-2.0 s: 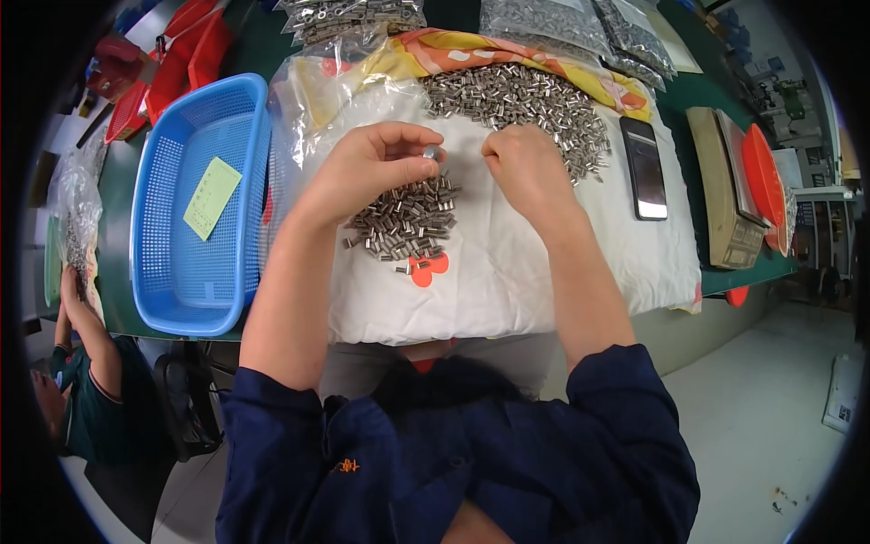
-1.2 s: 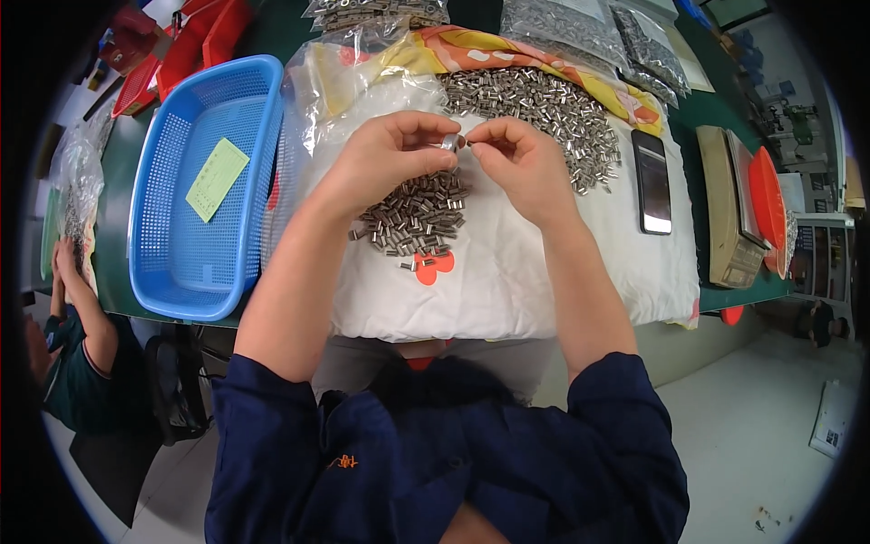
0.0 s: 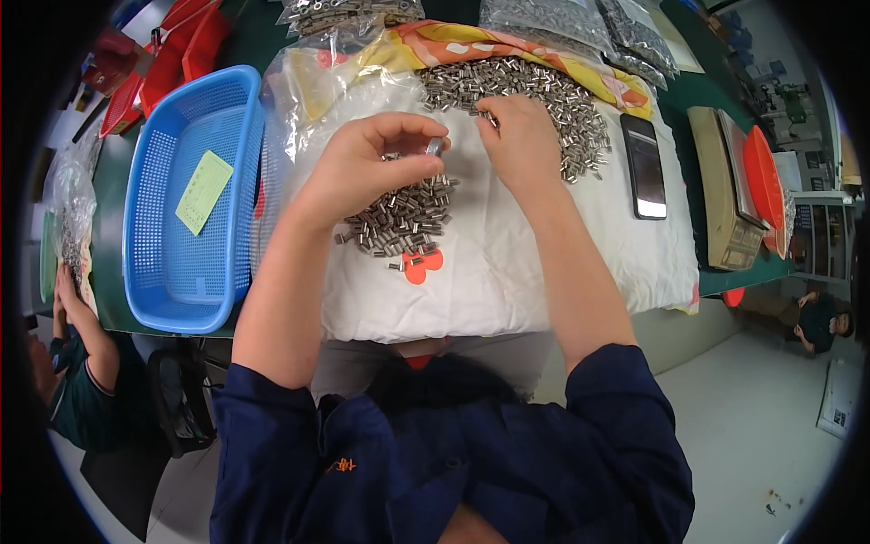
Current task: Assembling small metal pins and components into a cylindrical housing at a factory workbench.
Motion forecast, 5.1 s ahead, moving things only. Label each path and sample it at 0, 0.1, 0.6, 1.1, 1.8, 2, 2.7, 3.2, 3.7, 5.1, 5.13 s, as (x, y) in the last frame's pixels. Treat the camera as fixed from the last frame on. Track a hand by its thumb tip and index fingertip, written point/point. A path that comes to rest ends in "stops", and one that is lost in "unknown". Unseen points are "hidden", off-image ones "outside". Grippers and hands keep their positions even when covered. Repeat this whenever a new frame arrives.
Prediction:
round metal ring gauge: (435, 146) (428, 140) (430, 137) (432, 135) (434, 134) (435, 138) (417, 182) (423, 180) (402, 129) (402, 214) (406, 212)
small metal pin: (487, 117) (481, 119) (465, 126) (443, 137) (444, 139) (444, 142) hidden hidden hidden hidden hidden
right hand: (485, 121)/(486, 113) (483, 124)/(484, 116) (494, 130)/(496, 126) (453, 143)/(447, 134) (453, 150)/(452, 141) (454, 152)/(455, 145) (478, 120)/(480, 116) (482, 131)/(485, 132) (457, 135)/(458, 126) (487, 113)/(488, 114) (489, 109)/(489, 110)

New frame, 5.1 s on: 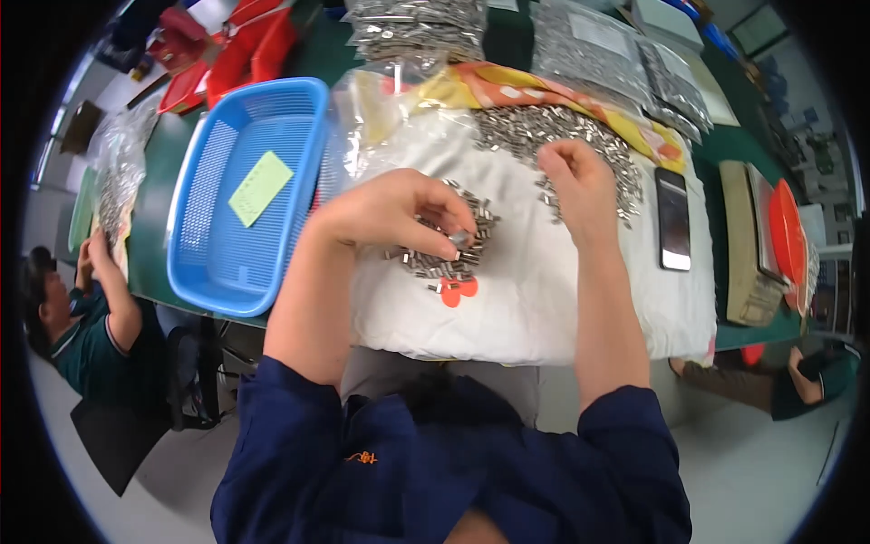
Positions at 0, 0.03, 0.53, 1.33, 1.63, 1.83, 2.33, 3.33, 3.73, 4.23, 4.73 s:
round metal ring gauge: (461, 239) (465, 238) (478, 220) (496, 174) (512, 169) (513, 171) (521, 173) (480, 224) (454, 178) (441, 173) (415, 152)
left hand: (460, 254)/(476, 229) (459, 255)/(477, 228) (477, 239)/(495, 213) (486, 183)/(490, 159) (501, 191)/(504, 163) (505, 194)/(507, 167) (508, 197)/(507, 168) (476, 242)/(475, 210) (459, 198)/(451, 153) (446, 189)/(427, 135) (419, 166)/(397, 124)
right hand: (547, 160)/(547, 161) (549, 157)/(548, 157) (541, 174)/(543, 170) (516, 187)/(518, 181) (520, 191)/(518, 182) (528, 189)/(526, 179) (524, 191)/(522, 185) (513, 168)/(507, 165) (525, 158)/(519, 156) (530, 166)/(526, 162) (569, 142)/(528, 142)

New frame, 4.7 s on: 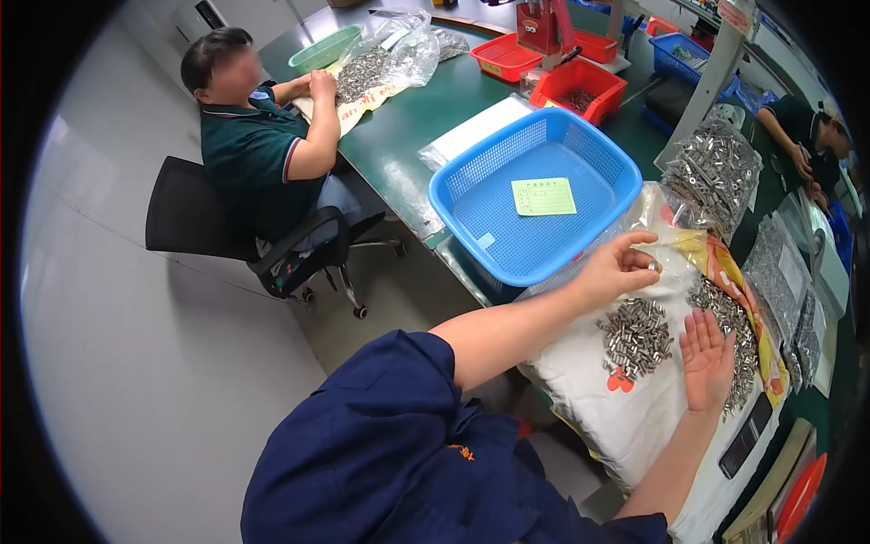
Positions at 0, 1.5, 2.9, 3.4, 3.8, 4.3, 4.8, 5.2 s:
round metal ring gauge: (654, 267) (668, 278) (656, 269) (685, 331) (669, 428) (675, 420) stops
left hand: (653, 278)/(654, 238) (669, 288)/(667, 261) (657, 280)/(657, 255) (679, 343)/(686, 328) (660, 425)/(677, 415) (479, 394)/(520, 375) (437, 321)/(446, 317) (446, 323)/(453, 314)
right hand: (731, 330)/(708, 312) (709, 347)/(700, 374) (589, 474)/(611, 467) (600, 436)/(615, 423) (594, 447)/(611, 437) (619, 526)/(599, 533) (589, 474)/(570, 491) (570, 449)/(557, 453)

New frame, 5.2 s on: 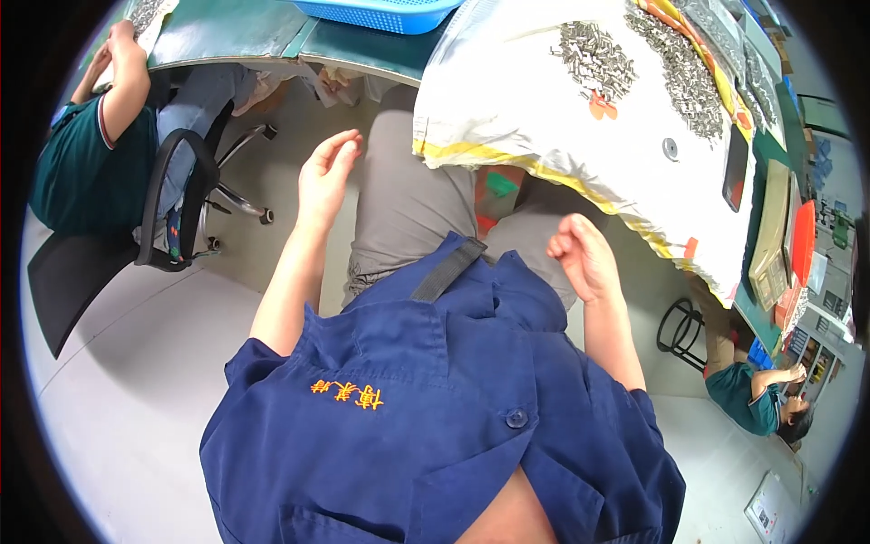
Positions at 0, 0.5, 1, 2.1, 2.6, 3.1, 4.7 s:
white cloth with yellow trim: (618, 122) (628, 130) (635, 128) (652, 134) (622, 130) (630, 121) (678, 141)
left hand: (355, 143)/(357, 131) (420, 120)/(457, 106) (381, 56)/(484, 34) (402, 116)/(446, 100) (398, 149)/(388, 115) (451, 127)/(452, 126) unknown
right hand: (575, 214)/(561, 225) (465, 171)/(454, 137) (415, 176)/(428, 86) (503, 171)/(501, 116) (645, 188)/(643, 196) (637, 141)/(618, 125) unknown

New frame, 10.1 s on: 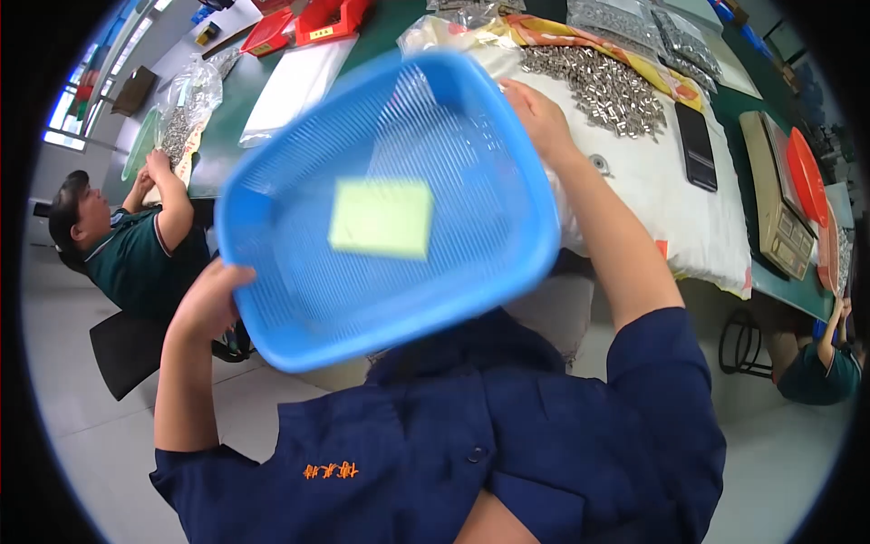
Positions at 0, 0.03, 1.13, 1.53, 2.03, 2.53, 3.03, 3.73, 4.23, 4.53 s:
blue plastic basket: (387, 211) (398, 239) (472, 262) (473, 259) (469, 260) (471, 261) (470, 259) (470, 258) (478, 255) (484, 252)
light green paper slip: (382, 218) (398, 256) (490, 257) (492, 251) (492, 255) (490, 256) (490, 257) (493, 256) (503, 256) (506, 255)
smaller pile of metal pins: (489, 112) (489, 112) (471, 118) (461, 125) (453, 129) (449, 120) (446, 150) (437, 165) (424, 156) (468, 165)
left hand: (251, 263)/(268, 247) (260, 286)/(277, 270) (387, 236)/(403, 236) (388, 229)/(405, 235) (387, 232)/(403, 234) (388, 236)/(406, 238) (392, 234)/(408, 238) (394, 232)/(411, 236) (415, 227)/(423, 214) (414, 232)/(421, 221)
right hand: (510, 92)/(504, 84) (509, 88)/(502, 83) (497, 134)/(493, 117) (497, 162)/(490, 143) (489, 221)/(476, 203) (495, 111)/(497, 99) (455, 117)/(464, 109) (457, 147)/(463, 145) (467, 170)/(463, 155) (518, 118)/(515, 100)

